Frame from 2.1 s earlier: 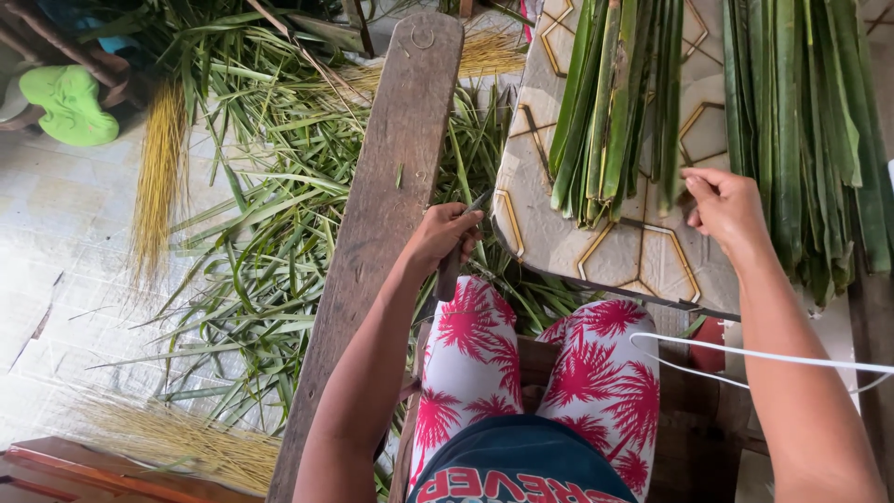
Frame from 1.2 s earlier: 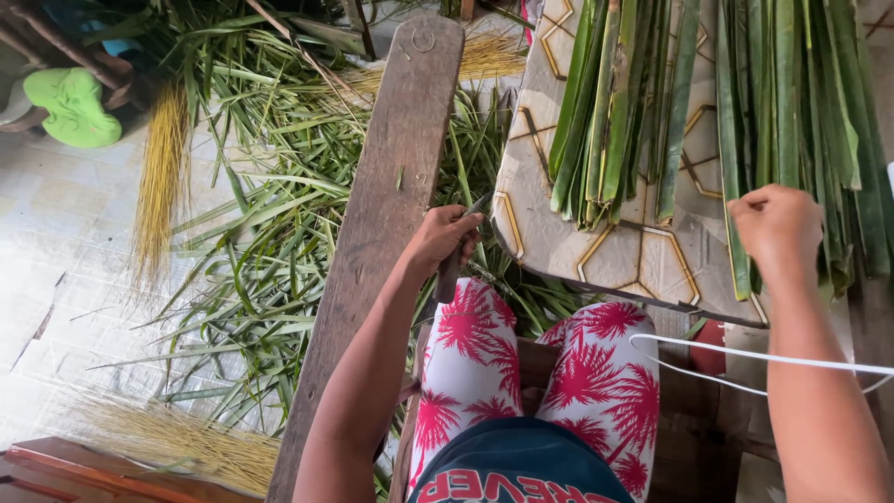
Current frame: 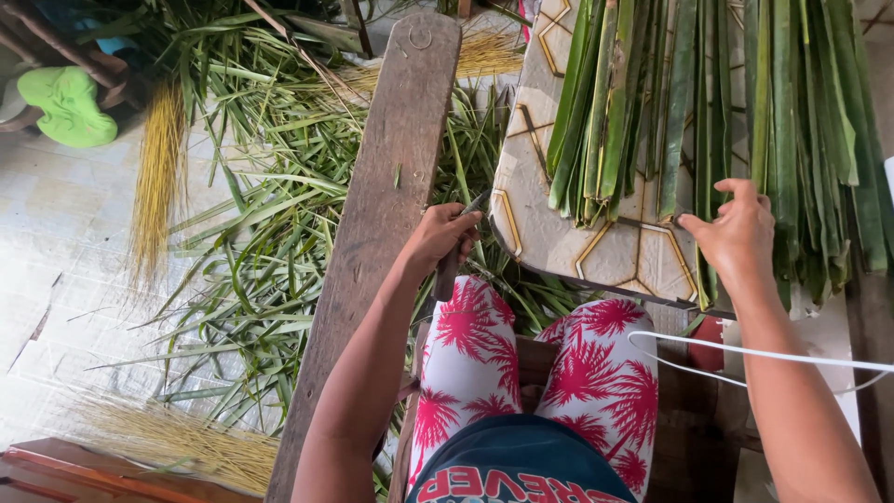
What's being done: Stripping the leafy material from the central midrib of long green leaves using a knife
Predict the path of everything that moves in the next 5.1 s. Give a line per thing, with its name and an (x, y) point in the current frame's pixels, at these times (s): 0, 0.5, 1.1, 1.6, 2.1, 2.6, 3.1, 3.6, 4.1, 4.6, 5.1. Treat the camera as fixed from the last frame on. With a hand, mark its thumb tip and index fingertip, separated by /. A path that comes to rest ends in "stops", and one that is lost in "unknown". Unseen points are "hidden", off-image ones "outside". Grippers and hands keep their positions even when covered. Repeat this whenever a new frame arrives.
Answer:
small knife with dark handle: (454, 247) (453, 248) (454, 240) (452, 230) (460, 223) (440, 220) (444, 222) (446, 221) (444, 221) (445, 224) (461, 232)
long green leaf with thin midrib: hidden (757, 120) (740, 127) (590, 139) (419, 177) (461, 199) (455, 198) (455, 193) (454, 189) (457, 185) (467, 117)
left hand: (477, 215)/(473, 229) (477, 215)/(471, 230) (476, 211)/(471, 221) (469, 201)/(485, 180) (463, 187)/(474, 204) (437, 183)/(451, 191) (446, 188)/(453, 203) (453, 187)/(467, 196) (452, 185)/(454, 195) (454, 183)/(458, 197) (459, 177)/(488, 192)
right hand: (686, 223)/(721, 190) (701, 221)/(723, 195) (760, 180)/(777, 147) (662, 201)/(650, 156) (635, 212)/(618, 182) (873, 323)/(845, 307) (597, 461)/(607, 339) (582, 384)/(560, 274) (531, 337)/(517, 299) (521, 312)/(502, 318) (513, 225)/(523, 257)

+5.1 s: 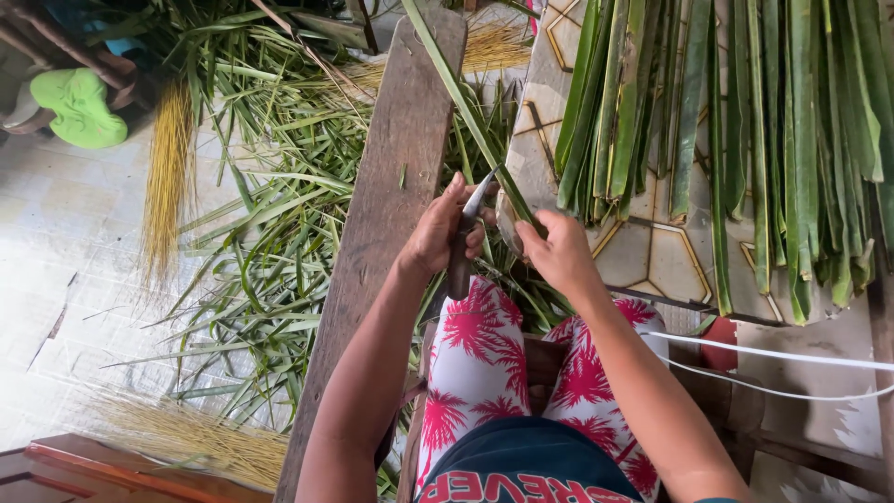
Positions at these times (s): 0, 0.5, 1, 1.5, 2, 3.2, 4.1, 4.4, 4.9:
small knife with dark handle: (464, 231) (465, 236) (469, 234) (472, 252) (473, 252) (471, 244) stops
long green leaf with thin midrib: (468, 115) (464, 101) (464, 104) (454, 105) (460, 105) (430, 101) (420, 104) stops
left hand: (460, 176)/(491, 190) (487, 213)/(482, 220) (478, 204)/(486, 200) (490, 220)/(499, 208) (492, 223)/(502, 209) (486, 212)/(496, 197) (484, 208)/(491, 199) stops
right hand: (516, 223)/(526, 255) (509, 213)/(510, 231) (511, 217)/(509, 232) (513, 213)/(514, 229) (515, 217)/(512, 233) (507, 213)/(507, 212) (507, 214)/(506, 218) (509, 211)/(505, 216) (502, 210)/(505, 210)

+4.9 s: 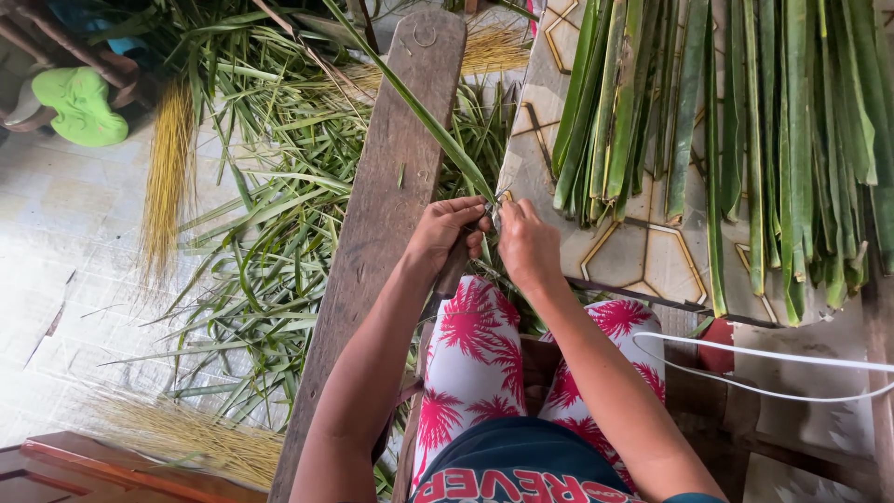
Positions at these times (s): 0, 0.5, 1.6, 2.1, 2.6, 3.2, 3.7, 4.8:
small knife with dark handle: (465, 242) (465, 240) (450, 238) (446, 235) (446, 236) (448, 237) (446, 237) (430, 227)
long green leaf with thin midrib: (415, 106) (408, 106) (415, 114) (440, 140) (447, 154) (462, 177) (468, 192) (458, 199)
left hand: (480, 206)/(485, 199) (476, 204)/(480, 197) (460, 196)/(463, 190) (458, 195)/(463, 190) (457, 195)/(461, 189) (458, 197)/(465, 190) (454, 197)/(463, 189) (431, 185)/(441, 176)
right hand: (502, 212)/(504, 212) (500, 214)/(502, 215) (503, 233)/(502, 226) (510, 271)/(509, 257) (529, 299)/(527, 285) (557, 338)/(553, 323) (579, 372)/(574, 357) (599, 392)/(595, 378)

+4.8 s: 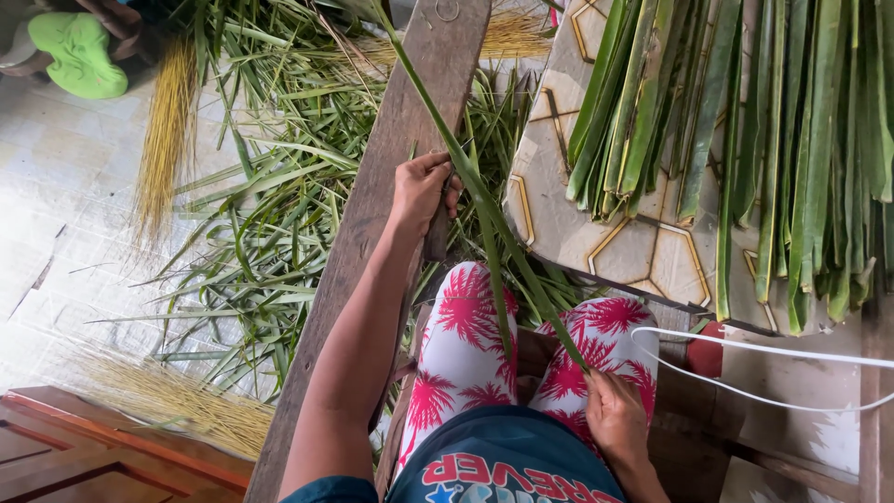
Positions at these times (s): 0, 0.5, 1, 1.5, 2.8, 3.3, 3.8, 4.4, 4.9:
long green leaf with thin midrib: (472, 182) (483, 197) (508, 235) (525, 254) (532, 302) hidden hidden (550, 346) (497, 274)
left hand: (447, 164)/(457, 156) (442, 163)/(452, 155) (440, 163)/(448, 153) (439, 163)/(445, 151) (432, 163)/(437, 154) (430, 161)/(436, 152) (449, 167)/(449, 156) (465, 178)/(461, 186) (457, 162)/(463, 179)
right hand: (593, 384)/(590, 370) (622, 410)/(621, 396) (652, 430)/(656, 416) (667, 442)/(672, 429) unknown

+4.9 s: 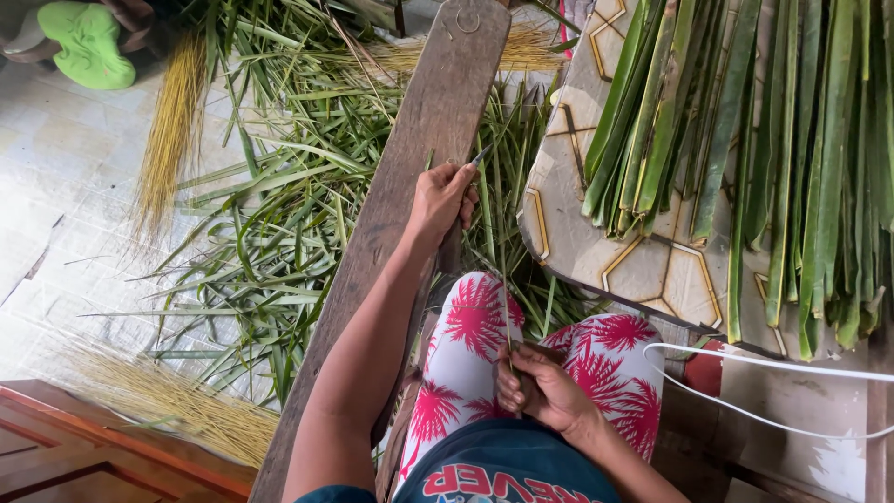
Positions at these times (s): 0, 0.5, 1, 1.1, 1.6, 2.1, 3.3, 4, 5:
small knife with dark handle: (455, 210) (456, 209) (457, 210) (457, 209) (470, 226) (477, 233) (479, 233) (471, 231) (468, 223)
long green leaf with thin midrib: (504, 279) (501, 174) (524, 111) (514, 110) (504, 103) (508, 101) (481, 99) (460, 98) (473, 123)
left hand: (471, 166)/(476, 184) (467, 165)/(476, 180) (465, 168)/(475, 179) (465, 168)/(475, 179) (491, 188)/(500, 179) (497, 193)/(511, 177) (501, 200)/(511, 189) (492, 197)/(500, 188) (488, 190)/(495, 182)
right hand: (512, 356)/(499, 356) (506, 314)/(487, 315) (538, 210)/(519, 212) (532, 200)/(516, 202) (528, 201)/(515, 204) (533, 199)/(519, 201) (522, 205)/(516, 203) (510, 205)/(511, 197) (532, 250)/(527, 243)

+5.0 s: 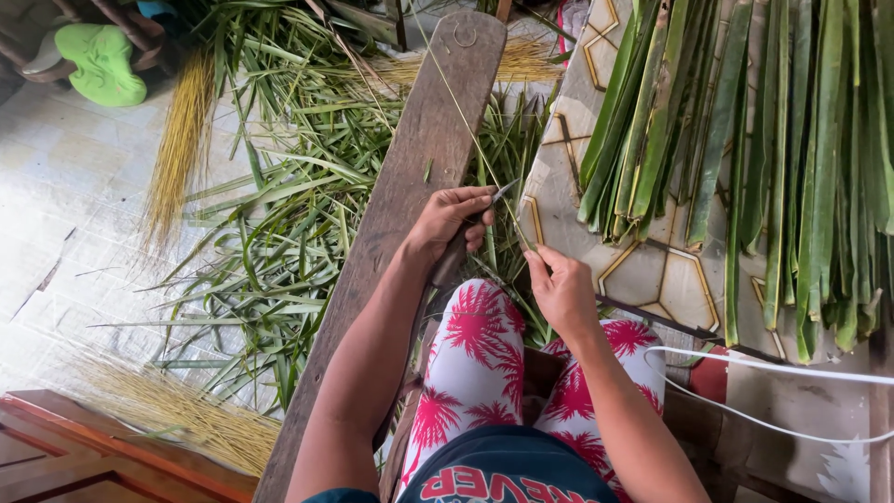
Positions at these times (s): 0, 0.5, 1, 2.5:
long green leaf with thin midrib: (471, 133) (486, 157) (502, 195) (537, 265)
right hand: (529, 257)/(525, 250) (546, 297)/(539, 286) (573, 349)/(571, 329) (630, 448)/(625, 437)

